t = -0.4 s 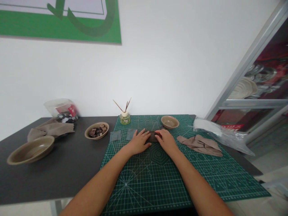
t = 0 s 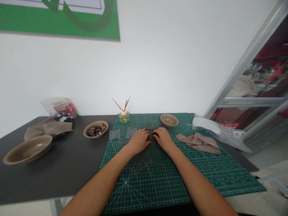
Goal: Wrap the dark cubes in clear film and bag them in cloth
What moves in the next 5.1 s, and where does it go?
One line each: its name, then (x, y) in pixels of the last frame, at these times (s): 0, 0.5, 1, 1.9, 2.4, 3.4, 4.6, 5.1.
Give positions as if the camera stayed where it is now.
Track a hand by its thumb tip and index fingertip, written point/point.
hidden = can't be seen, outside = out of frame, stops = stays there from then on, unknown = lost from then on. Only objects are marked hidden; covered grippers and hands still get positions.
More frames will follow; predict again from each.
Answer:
small dark cube: (155, 133) (159, 130) (165, 130) (156, 136) (157, 138) (156, 138) stops
right hand: (154, 135)/(151, 134) (159, 130)/(156, 129) (161, 129)/(160, 128) (156, 137)/(153, 136) (155, 140)/(153, 139) (154, 138)/(153, 138) (154, 141)/(153, 140) (154, 141)/(153, 140)

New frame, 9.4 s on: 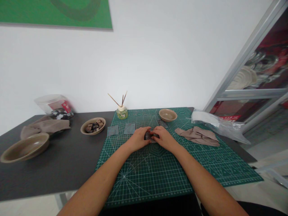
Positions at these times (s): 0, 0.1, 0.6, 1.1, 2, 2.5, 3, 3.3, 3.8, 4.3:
left hand: (150, 142)/(152, 128) (150, 142)/(153, 128) (150, 142)/(152, 127) (151, 143)/(152, 127) (151, 143)/(152, 126) (151, 143)/(152, 126) (151, 144)/(152, 127) (151, 144)/(152, 127) (152, 143)/(151, 123) (151, 143)/(151, 121)

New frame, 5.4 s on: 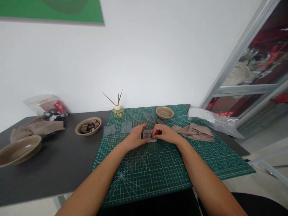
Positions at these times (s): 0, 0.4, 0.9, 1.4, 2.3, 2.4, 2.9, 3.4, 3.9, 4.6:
small dark cube: (156, 133) (155, 133) (153, 132) (152, 131) (152, 131) (150, 132) (153, 132) (151, 133) (152, 132) (153, 131)
right hand: (154, 136)/(154, 137) (152, 136)/(152, 137) (151, 133)/(150, 135) (151, 134)/(150, 133) (151, 133)/(148, 132) (150, 134)/(148, 133) (151, 135)/(150, 134) (151, 136)/(149, 134) (152, 134)/(147, 133) (152, 135)/(150, 133)

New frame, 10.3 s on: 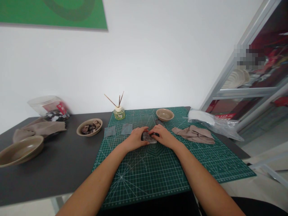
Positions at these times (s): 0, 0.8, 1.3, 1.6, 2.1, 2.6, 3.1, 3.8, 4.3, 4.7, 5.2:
right hand: (152, 136)/(148, 135) (153, 136)/(151, 135) (152, 137)/(148, 136) (153, 136)/(149, 136) (152, 136)/(149, 136) (151, 136)/(148, 136) (153, 136)/(149, 134) (153, 136)/(149, 136) (152, 135)/(149, 134) (152, 136)/(149, 136) (153, 132)/(152, 132)

